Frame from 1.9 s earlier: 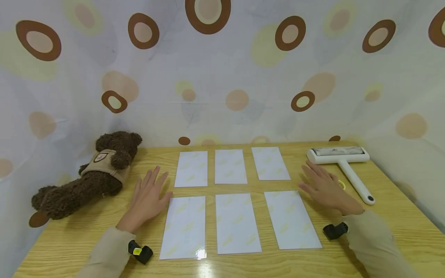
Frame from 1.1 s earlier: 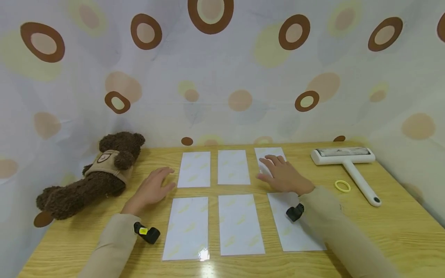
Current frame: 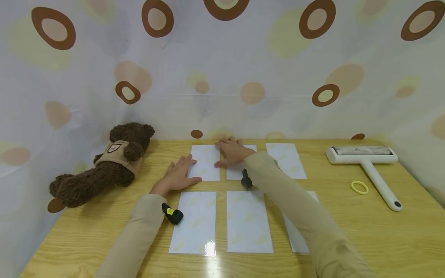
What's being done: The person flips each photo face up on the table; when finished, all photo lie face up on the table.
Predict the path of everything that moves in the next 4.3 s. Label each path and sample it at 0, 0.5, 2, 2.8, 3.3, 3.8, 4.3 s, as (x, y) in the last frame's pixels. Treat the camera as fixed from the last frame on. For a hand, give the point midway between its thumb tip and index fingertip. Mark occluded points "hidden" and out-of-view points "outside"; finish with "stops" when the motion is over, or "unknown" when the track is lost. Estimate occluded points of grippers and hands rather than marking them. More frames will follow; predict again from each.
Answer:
photo of motorcyclist: (205, 162) (205, 163) (205, 151) (203, 155) (202, 162) stops
right hand: (220, 153) (218, 153) (213, 130) (215, 149) (213, 158) (220, 152) (248, 149)

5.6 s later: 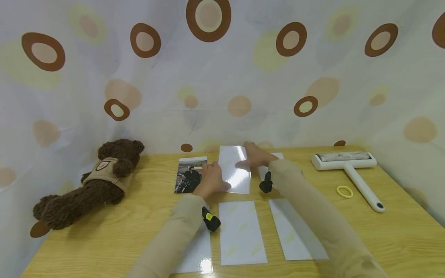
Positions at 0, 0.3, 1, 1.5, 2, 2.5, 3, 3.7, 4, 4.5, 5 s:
photo of man in white coat: (271, 164) (271, 164) (271, 164) (271, 164) (271, 164) (271, 164) (271, 164) (271, 164) (271, 164) (278, 171) (279, 165)
left hand: (229, 172) (234, 166) (239, 153) (240, 163) (238, 177) (240, 179) (239, 177) (265, 174) (273, 178) (271, 180) (267, 166)
right hand: (244, 156) (241, 153) (237, 149) (241, 155) (244, 162) (245, 168) (246, 166) (271, 158) (274, 158) (277, 161) (282, 151)

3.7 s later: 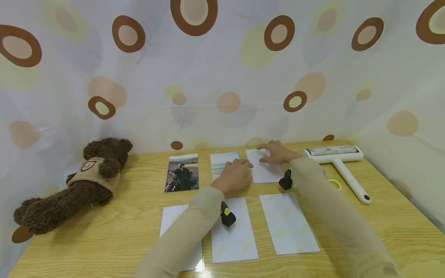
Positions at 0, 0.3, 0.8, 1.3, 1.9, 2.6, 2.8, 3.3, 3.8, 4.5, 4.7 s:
photo of man in white coat: (264, 165) (264, 165) (267, 167) (269, 161) (271, 159) (268, 153) (268, 158) (268, 166) stops
left hand: (256, 170) (264, 173) (262, 176) (258, 161) (266, 154) (275, 163) (272, 168) (267, 175) stops
right hand: (262, 154) (265, 154) (268, 156) (273, 147) (258, 139) (272, 145) (273, 147) (273, 158) (271, 161) (273, 152) (269, 156)

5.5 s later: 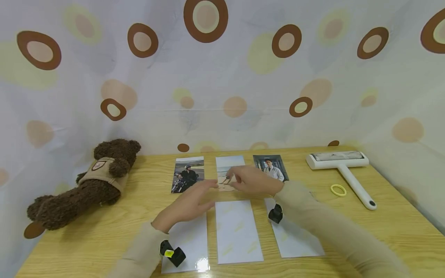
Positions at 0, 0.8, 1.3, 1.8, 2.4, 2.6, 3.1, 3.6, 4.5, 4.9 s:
left hand: (222, 191) (185, 221) (184, 231) (179, 222) (183, 207) (185, 206) (189, 210) (192, 221) (185, 222) (186, 220)
right hand: (232, 180) (204, 204) (205, 208) (207, 210) (194, 204) (191, 202) (193, 193) (200, 202) (202, 216) (209, 217)

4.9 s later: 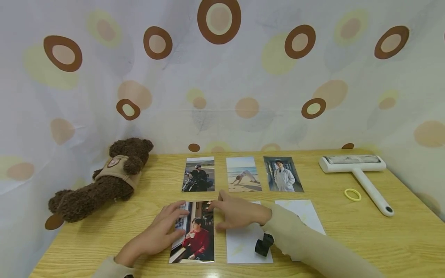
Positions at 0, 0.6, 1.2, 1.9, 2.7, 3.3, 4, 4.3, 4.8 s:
photo of woman by the sea: (248, 234) (248, 234) (248, 234) (248, 231) (248, 231) (248, 232) (249, 233) (250, 226) (246, 218)
left hand: (196, 219) (226, 228) (239, 235) (240, 237) (240, 237) (241, 237) (242, 235) (235, 218) (235, 217)
right hand: (218, 216) (247, 210) (259, 207) (259, 209) (259, 210) (259, 208) (263, 215) (264, 210) (262, 205)

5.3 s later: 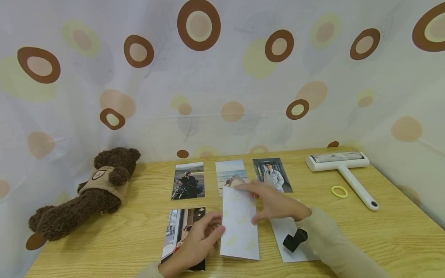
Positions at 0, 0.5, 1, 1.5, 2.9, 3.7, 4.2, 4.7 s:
photo of woman by the sea: (239, 223) (241, 228) (243, 230) (240, 232) stops
photo of brown animals: (293, 230) (293, 230) (293, 230) (293, 230) (293, 230) (296, 232) (300, 228) (311, 227)
left hand: (231, 217) (241, 222) (248, 233) (243, 239) (280, 233) (283, 237) (283, 219) (302, 212)
right hand: (246, 201) (248, 188) (253, 190) (249, 205) (283, 209) (289, 211) (289, 195) (295, 184)

